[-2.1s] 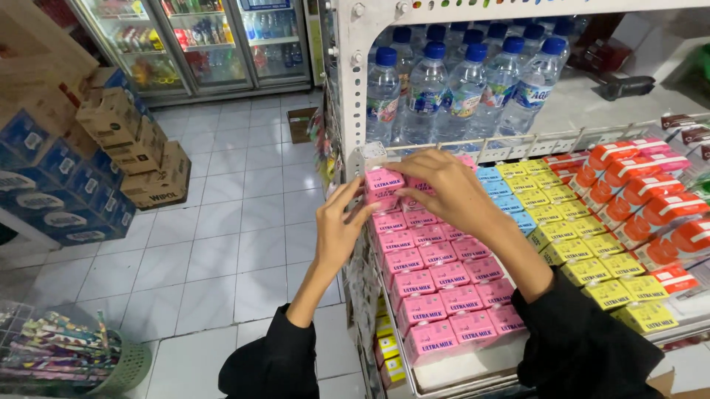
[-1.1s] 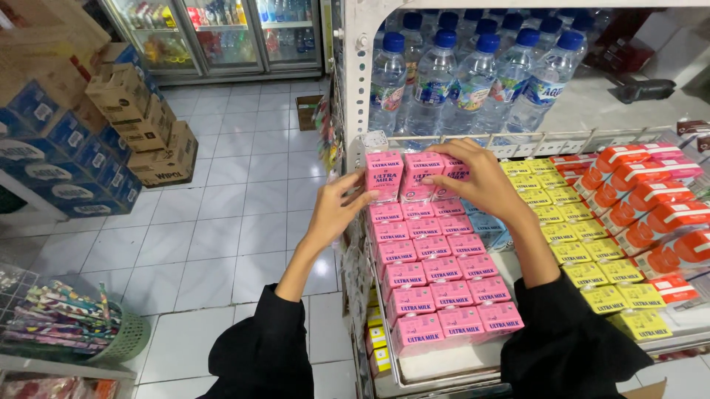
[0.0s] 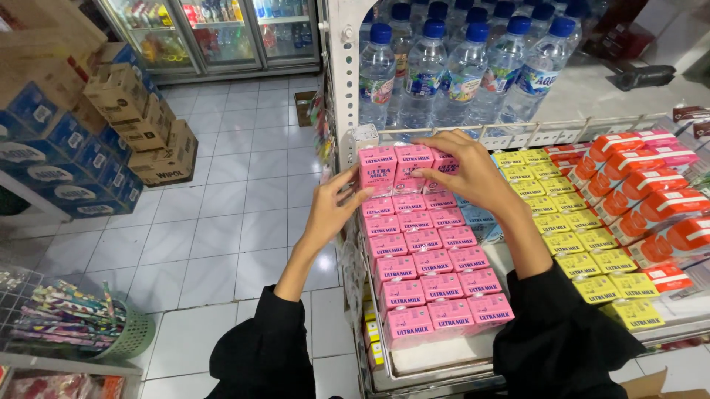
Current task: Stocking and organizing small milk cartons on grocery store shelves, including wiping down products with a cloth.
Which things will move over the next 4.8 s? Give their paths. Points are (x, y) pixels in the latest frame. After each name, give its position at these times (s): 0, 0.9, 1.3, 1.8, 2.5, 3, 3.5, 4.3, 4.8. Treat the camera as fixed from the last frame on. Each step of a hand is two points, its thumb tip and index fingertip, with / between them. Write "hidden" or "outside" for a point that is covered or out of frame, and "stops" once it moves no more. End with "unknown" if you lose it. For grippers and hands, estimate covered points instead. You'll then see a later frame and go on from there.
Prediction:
pink Ultra Milk carton: (377, 171) (365, 168) (365, 167) (365, 167) (393, 204) stops
pink Ultra Milk carton: (413, 167) (401, 165) (401, 164) (400, 162) (427, 201) stops
pink Ultra Milk carton: (445, 165) (437, 161) (436, 161) (434, 160) (461, 197) stops
left hand: (372, 193)/(362, 161) (388, 187)/(378, 165) (388, 188)/(378, 166) (390, 187)/(376, 158) (398, 333)/(385, 298) (465, 389)/(465, 356) outside outside outside
right hand: (417, 177)/(418, 143) (418, 176)/(420, 159) (420, 179)/(418, 157) (420, 179)/(417, 156) (530, 336)/(523, 301) (508, 373)/(508, 346) outside outside outside

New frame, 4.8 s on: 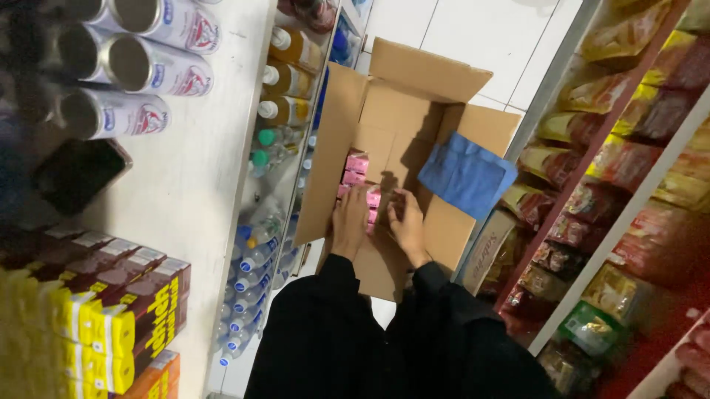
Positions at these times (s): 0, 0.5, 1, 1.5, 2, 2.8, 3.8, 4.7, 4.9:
pink Ultra Milk carton: (374, 197) (378, 196) (379, 196) (377, 214) (404, 314) outside outside hidden outside
left hand: (366, 206)/(365, 186) (369, 197)/(373, 183) (370, 196)/(375, 186) (371, 227)/(368, 205) (390, 330)/(384, 293) outside outside unknown
right hand: (390, 208)/(395, 190) (382, 204)/(379, 184) (386, 202)/(381, 184) (383, 229)/(385, 208) (415, 315)/(405, 299) outside outside unknown

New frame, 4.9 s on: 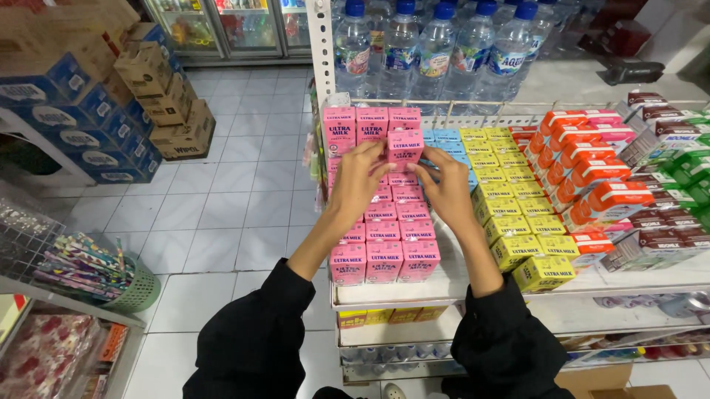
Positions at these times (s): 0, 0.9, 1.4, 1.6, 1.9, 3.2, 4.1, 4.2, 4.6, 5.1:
pink Ultra Milk carton: (339, 130) (339, 130) (339, 130) (339, 130) (339, 130) (337, 134) (352, 140) stops
left hand: (392, 164)/(390, 137) (395, 174)/(405, 93) (389, 171)/(401, 111) (390, 172)/(403, 107) (390, 171)/(401, 110) (348, 146)/(353, 113) (357, 240)/(344, 185) (338, 322)/(333, 282) (353, 386)/(358, 380) outside
right hand: (411, 165)/(412, 147) (414, 168)/(420, 144) (409, 169)/(420, 145) (409, 170)/(420, 144) (410, 169)/(419, 144) (388, 171)/(404, 126) (449, 137)/(473, 104) (528, 188)/(535, 146) outside/(441, 397) outside

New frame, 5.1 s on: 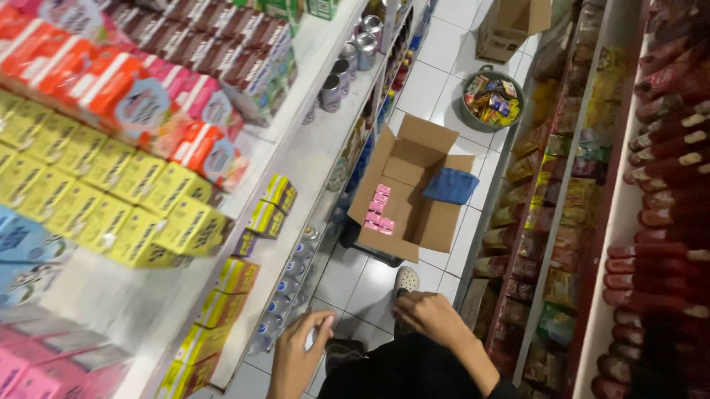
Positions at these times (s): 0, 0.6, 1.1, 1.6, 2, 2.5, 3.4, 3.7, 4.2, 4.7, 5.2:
pink Ultra Milk carton: (383, 191) (383, 191) (383, 191) (404, 188) (407, 188) (420, 180) (420, 265) (379, 262) (273, 293) outside outside
left hand: (328, 322)/(330, 313) (414, 223)/(407, 219) (411, 191)/(405, 180) (408, 193)/(402, 179) (408, 192)/(408, 174) (416, 183)/(421, 168) (416, 262)/(408, 248) (384, 281)/(362, 266) (249, 357)/(229, 341) outside outside
right hand: (396, 315)/(399, 311) (459, 206)/(457, 199) (420, 195)/(423, 186) (411, 189)/(411, 177) (411, 188)/(412, 177) (432, 185)/(428, 167) (433, 257)/(418, 234) (396, 261)/(375, 240) (295, 285)/(266, 270) outside outside

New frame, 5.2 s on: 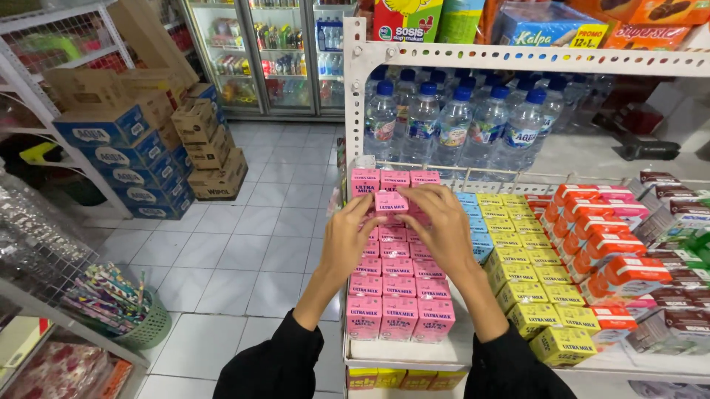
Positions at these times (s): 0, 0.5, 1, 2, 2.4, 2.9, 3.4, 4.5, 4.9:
left hand: (383, 218)/(375, 192) (383, 218)/(377, 193) (384, 215)/(375, 194) (371, 218)/(398, 183) (390, 220)/(396, 162) (380, 218)/(389, 174) (383, 219)/(393, 143) (353, 195)/(355, 166) (367, 189)/(377, 163)
right hand: (400, 219)/(402, 188) (405, 224)/(413, 182) (417, 218)/(417, 184) (420, 216)/(420, 183) (413, 225)/(438, 174) (412, 226)/(421, 185) stops

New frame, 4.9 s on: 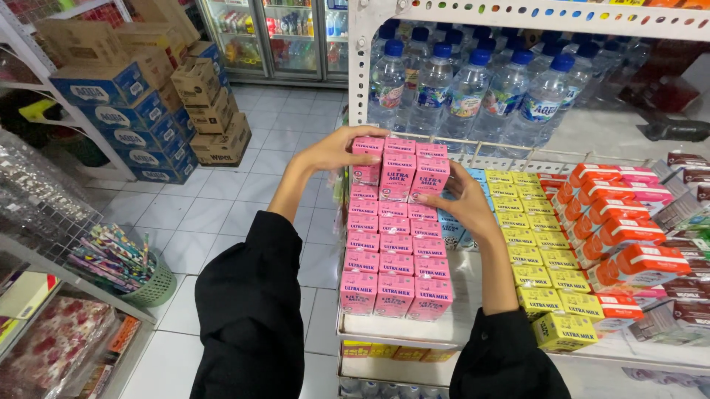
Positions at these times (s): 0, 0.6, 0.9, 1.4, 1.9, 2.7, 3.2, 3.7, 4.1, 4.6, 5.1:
left hand: (378, 162)/(389, 134) (378, 162)/(382, 122) (370, 168)/(345, 132) (389, 194)/(379, 182) (387, 196)/(380, 181) (376, 321)/(371, 300) unknown
right hand: (421, 201)/(434, 161) (422, 200)/(434, 160) (422, 203)/(435, 159) (422, 201)/(435, 159) (421, 201)/(434, 160) (452, 338)/(456, 307) (483, 355)/(481, 332) outside outside outside outside

